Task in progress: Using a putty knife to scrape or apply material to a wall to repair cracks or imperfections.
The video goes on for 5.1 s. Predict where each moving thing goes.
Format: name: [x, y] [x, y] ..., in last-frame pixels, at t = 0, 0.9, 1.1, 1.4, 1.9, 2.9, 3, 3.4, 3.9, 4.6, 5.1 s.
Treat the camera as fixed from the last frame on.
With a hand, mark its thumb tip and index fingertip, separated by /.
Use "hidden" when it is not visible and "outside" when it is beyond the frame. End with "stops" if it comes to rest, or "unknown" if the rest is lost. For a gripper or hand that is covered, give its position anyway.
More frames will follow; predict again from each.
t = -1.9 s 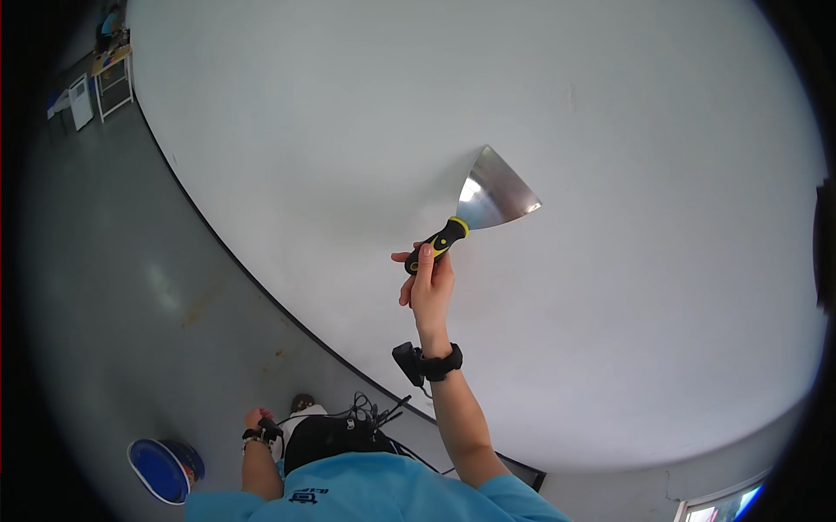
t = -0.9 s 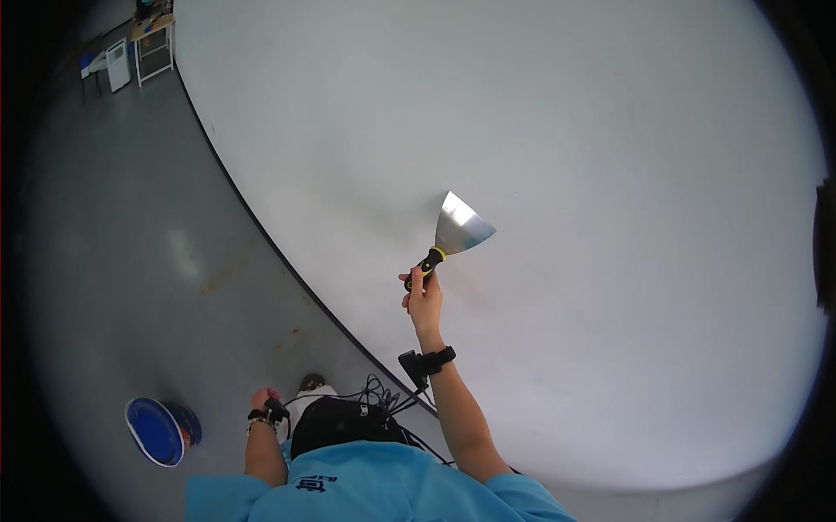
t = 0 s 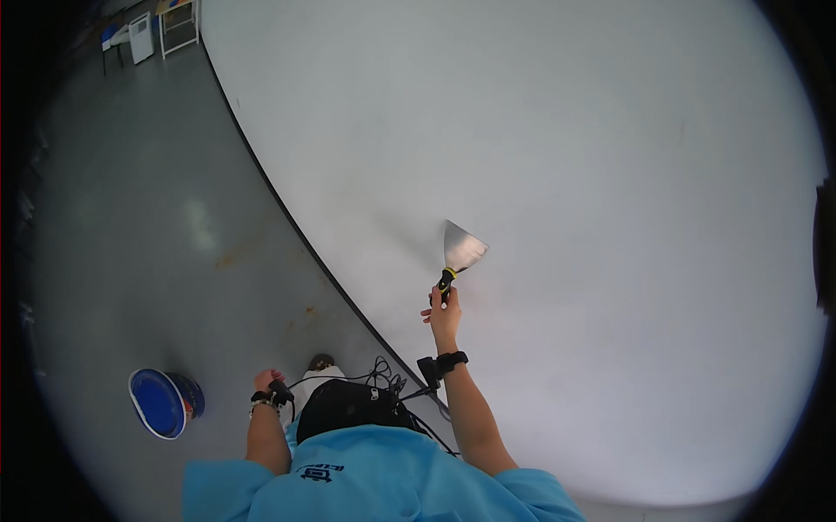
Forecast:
putty knife with black and yellow handle: [453, 266] [462, 317] [474, 329] [463, 307] [479, 340] [452, 277] [450, 275] [447, 266] [567, 114] [622, 120] [617, 143]
left hand: [268, 363]/[274, 364] [264, 364]/[271, 364] [265, 365]/[271, 366] [266, 360]/[271, 360] [267, 363]/[273, 363] [255, 400]/[260, 401] [256, 406]/[260, 406] [264, 410]/[270, 411] [235, 349]/[243, 349] [197, 355]/[205, 357] [200, 355]/[208, 354]
right hand: [435, 284]/[438, 288] [469, 338]/[478, 336] [479, 351]/[489, 349] [470, 331]/[480, 330] [489, 360]/[498, 357] [452, 292]/[458, 285] [450, 292]/[456, 285] [451, 274]/[459, 265] [585, 169]/[582, 161] [598, 168]/[573, 149] [575, 172]/[558, 165]

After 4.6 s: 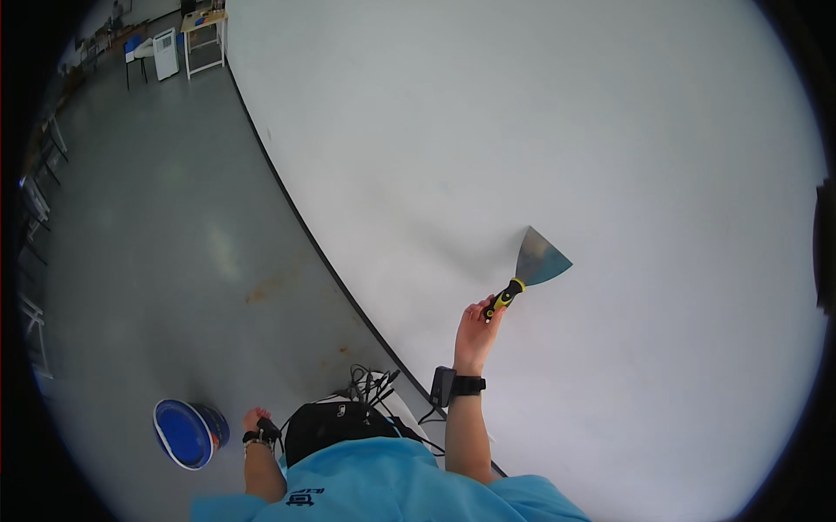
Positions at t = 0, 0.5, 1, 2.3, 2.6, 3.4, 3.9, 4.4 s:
putty knife with black and yellow handle: [524, 278] [524, 284] [511, 295] [528, 315] [509, 304] [506, 302] [496, 301] [488, 299]
left hand: [252, 403]/[258, 404] [251, 402]/[256, 401] [230, 363]/[233, 365] [236, 294]/[240, 298] [240, 298]/[244, 302] [245, 304]/[249, 308] [241, 313]/[245, 316] [242, 315]/[247, 318]
right hand: [506, 307]/[496, 295] [497, 305]/[491, 297] [492, 307]/[503, 308] [503, 310]/[503, 323] [486, 307]/[492, 318] [485, 304]/[487, 317] [477, 305]/[481, 318] [475, 310]/[481, 320]

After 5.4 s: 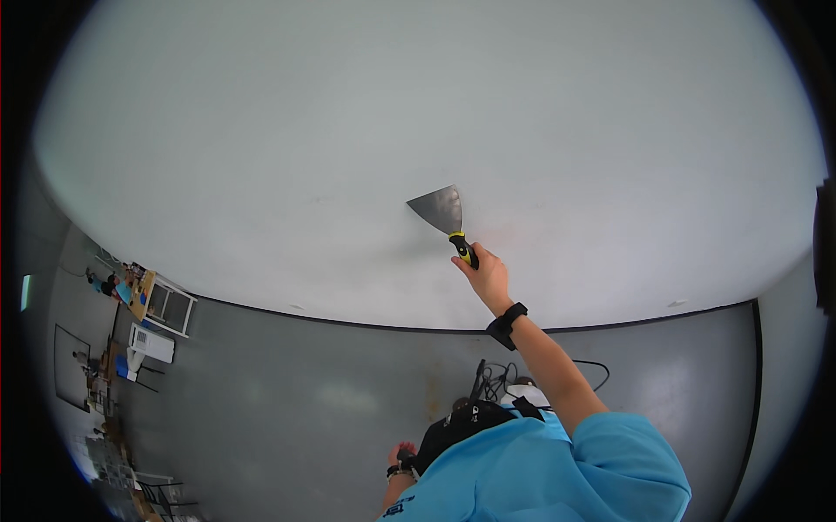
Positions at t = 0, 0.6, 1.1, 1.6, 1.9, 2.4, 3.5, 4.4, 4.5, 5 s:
putty knife with black and yellow handle: [453, 230] [470, 213] [483, 272] [490, 268] [493, 264] [554, 279] [545, 279] stops
left hand: [396, 438]/[400, 437] [389, 436]/[394, 434] [386, 431]/[390, 430] [385, 441]/[389, 439] [379, 438]/[383, 437] stops
right hand: [455, 256]/[473, 256] [456, 245]/[470, 246] [454, 280]/[451, 291] [463, 264]/[445, 276] [468, 262]/[455, 271] [543, 269]/[535, 272] [532, 274]/[524, 280] stops

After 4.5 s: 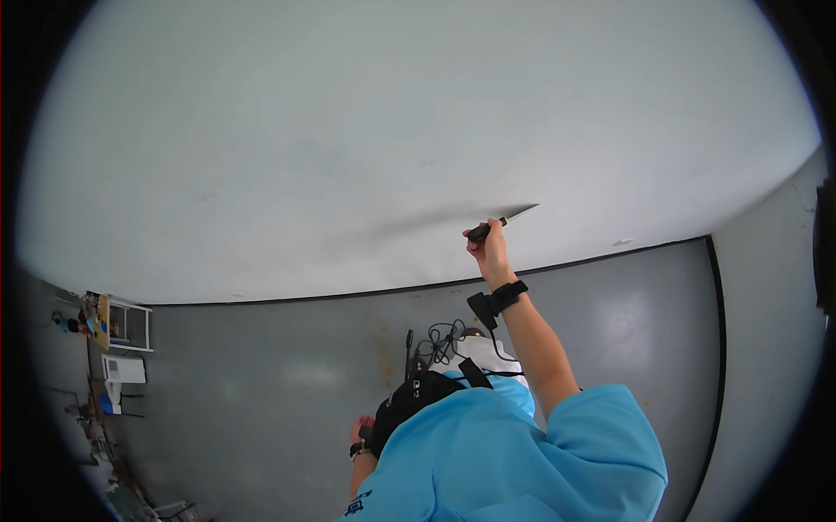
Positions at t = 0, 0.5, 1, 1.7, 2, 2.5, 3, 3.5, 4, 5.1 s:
putty knife with black and yellow handle: [504, 219] [507, 223] [485, 208] [426, 196] [427, 194] [427, 179] [425, 186] [444, 191] [448, 202] [474, 175]
left hand: [357, 413]/[361, 411] [359, 413]/[361, 412] [357, 407]/[362, 404] [384, 415]/[389, 410] [384, 409]/[388, 404] [379, 407]/[383, 402] [406, 421]/[410, 416] [350, 412]/[354, 408] [329, 396]/[334, 395] [306, 333]/[313, 334]
right hand: [489, 215]/[480, 223] [495, 214]/[485, 222] [456, 227]/[469, 228] [404, 225]/[421, 216] [406, 222]/[418, 207] [413, 213]/[427, 197] [409, 217]/[424, 201] [423, 217]/[439, 206] [430, 226]/[446, 213] [455, 203]/[472, 190]

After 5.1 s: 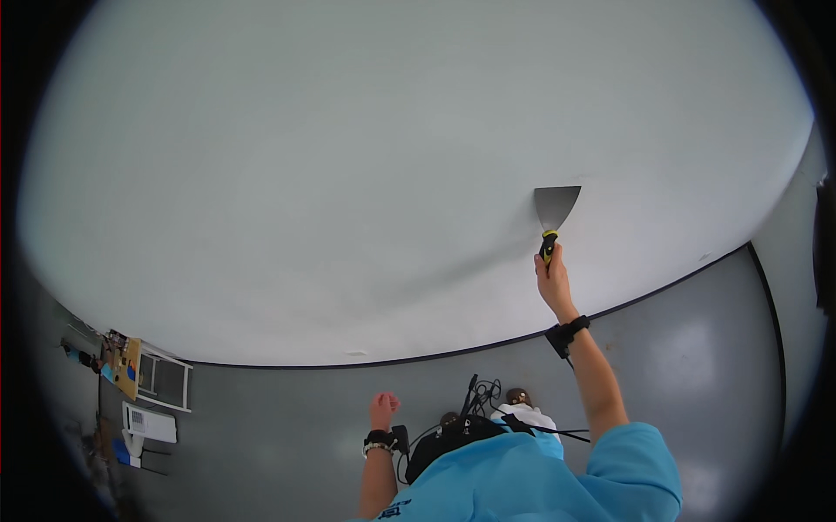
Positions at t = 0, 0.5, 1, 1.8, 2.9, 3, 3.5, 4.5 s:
putty knife with black and yellow handle: [550, 228] [555, 226] [579, 245] [567, 215] [535, 199] [528, 200] [496, 222] [484, 206]
left hand: [385, 392]/[392, 394] [401, 452]/[406, 454] [410, 446]/[413, 447] [409, 438]/[413, 439] [407, 451]/[410, 451] stops
right hand: [538, 254]/[549, 241] [535, 250]/[543, 246] [555, 269]/[564, 266] [532, 240]/[567, 221] [488, 232]/[536, 202] [485, 236]/[530, 203] [478, 262]/[496, 222] [471, 249]/[483, 209]

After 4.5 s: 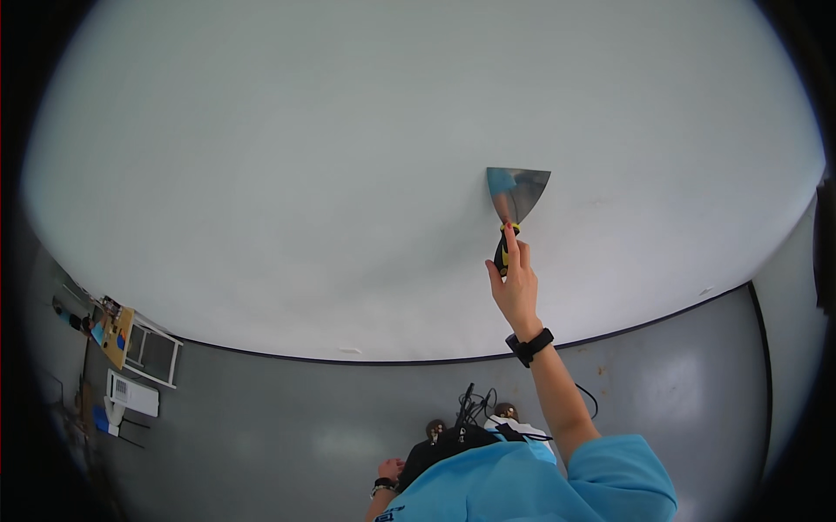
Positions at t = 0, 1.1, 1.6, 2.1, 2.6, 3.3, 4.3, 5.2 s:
putty knife with black and yellow handle: [511, 221] [482, 253] [478, 260] [475, 247] [465, 216] [445, 259] [452, 252] [438, 252]
left hand: [395, 454]/[400, 455] [398, 455]/[404, 456] [400, 459]/[407, 460] [400, 461]/[407, 461] [400, 462]/[407, 463] [408, 469]/[415, 469] [389, 461]/[394, 460] [416, 479]/[421, 478]
right hand: [492, 260]/[511, 223] [471, 291]/[480, 257] [469, 294]/[475, 263] [465, 288]/[473, 253] [449, 262]/[462, 221] [443, 300]/[444, 264] [446, 293]/[453, 254] [428, 293]/[436, 254]

